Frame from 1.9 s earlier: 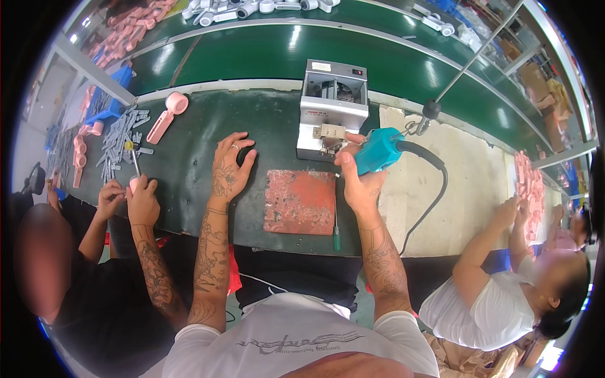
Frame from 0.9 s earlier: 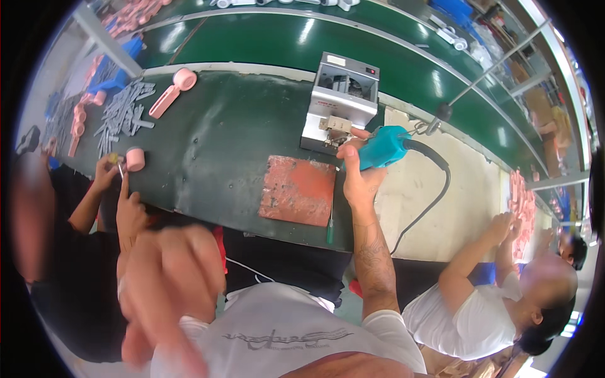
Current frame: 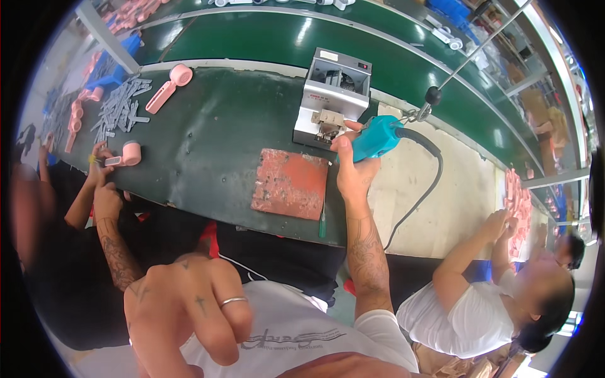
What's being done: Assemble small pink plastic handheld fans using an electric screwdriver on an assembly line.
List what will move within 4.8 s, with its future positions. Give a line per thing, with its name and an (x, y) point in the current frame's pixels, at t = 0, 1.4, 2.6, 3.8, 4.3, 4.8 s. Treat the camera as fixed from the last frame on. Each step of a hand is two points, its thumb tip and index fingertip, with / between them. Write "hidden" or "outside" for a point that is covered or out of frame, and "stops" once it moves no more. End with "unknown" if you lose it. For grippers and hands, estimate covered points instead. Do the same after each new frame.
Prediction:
left hand: outside outside (95, 302)/(244, 354) (237, 98)/(235, 123) (248, 106)/(241, 126) (249, 108)/(239, 127)

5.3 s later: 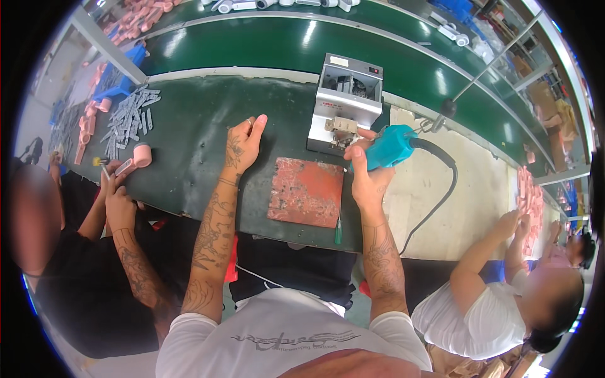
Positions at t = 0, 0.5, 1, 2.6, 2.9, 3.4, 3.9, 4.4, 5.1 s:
left hand: (263, 117)/(251, 135) (266, 118)/(252, 136) (270, 120)/(255, 137) (273, 123)/(258, 138) stops

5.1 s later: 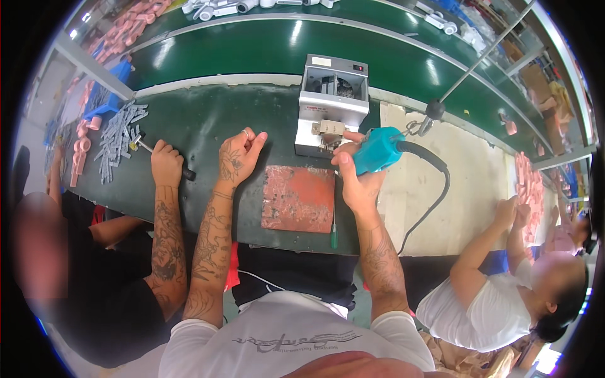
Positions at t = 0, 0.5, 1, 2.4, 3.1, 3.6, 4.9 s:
teal electric screwdriver: (377, 150) (388, 152) (390, 146) (392, 147) (392, 149) (393, 147) (407, 130)
right hand: (338, 153)/(344, 141) (349, 152)/(357, 136) (356, 149)/(353, 142) (354, 148)/(352, 153) (355, 148)/(356, 147) (358, 148)/(350, 154) (382, 130)/(369, 135)

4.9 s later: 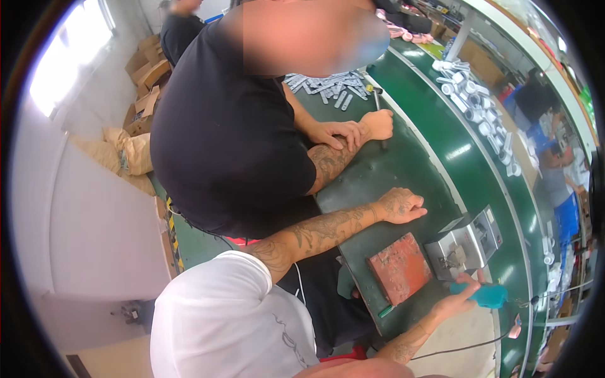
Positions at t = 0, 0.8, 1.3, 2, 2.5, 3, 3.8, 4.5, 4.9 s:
teal electric screwdriver: (486, 296) (483, 303) (482, 305) (480, 335) (487, 303) (493, 289) (484, 299) (481, 300) (483, 305)
left hand: (424, 212)/(412, 211) (422, 213)/(410, 211) (434, 217)/(426, 220) (419, 216)/(409, 211) (444, 198)/(431, 203) (441, 212)/(431, 211) (446, 186)/(438, 193) (435, 218)/(427, 215) (468, 154)/(465, 174)
right hand: (478, 283)/(466, 279) (476, 286)/(465, 287) (474, 287)/(460, 291) (478, 317)/(483, 316) (483, 284)/(487, 285) (498, 303)/(500, 282) (478, 277)/(489, 278) (472, 278)/(484, 277) (478, 283)/(486, 280)

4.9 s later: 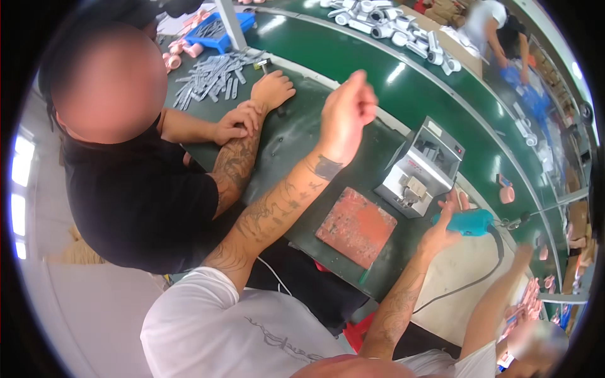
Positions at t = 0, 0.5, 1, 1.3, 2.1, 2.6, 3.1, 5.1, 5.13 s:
teal electric screwdriver: (470, 222) (462, 218) (462, 220) (456, 213) (444, 201) (445, 199) (445, 202) (435, 226) (435, 226)
left hand: (356, 74)/(364, 96) (368, 152)/(356, 155) (372, 161)/(361, 162) (368, 160)/(357, 159) (361, 155)/(350, 156) (362, 154)/(351, 155) (362, 154)/(350, 154) (366, 161)/(354, 164) (364, 161)/(353, 164)
right hand: (452, 202)/(461, 193) (439, 198)/(453, 191) (441, 199)/(454, 192) (437, 196)/(450, 188) (430, 194)/(445, 186) (431, 190)/(445, 187) (430, 193)/(445, 186) outside outside

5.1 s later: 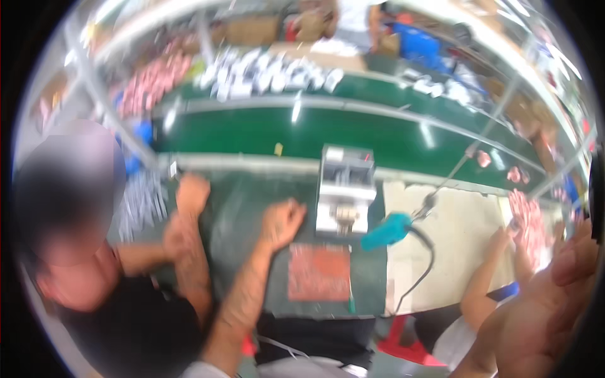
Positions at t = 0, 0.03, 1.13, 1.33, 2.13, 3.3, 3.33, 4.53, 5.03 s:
teal electric screwdriver: (388, 232) (388, 232) (388, 232) (388, 232) (429, 197) (410, 212) (410, 213) (406, 218) (403, 220)
right hand: (560, 308)/(567, 293) (561, 302)/(567, 289) (529, 346)/(534, 320) (474, 342)/(479, 301) (402, 198)/(413, 184) (385, 208)/(391, 202) (382, 211)/(388, 204) (371, 219)/(380, 211) (369, 222)/(378, 214)

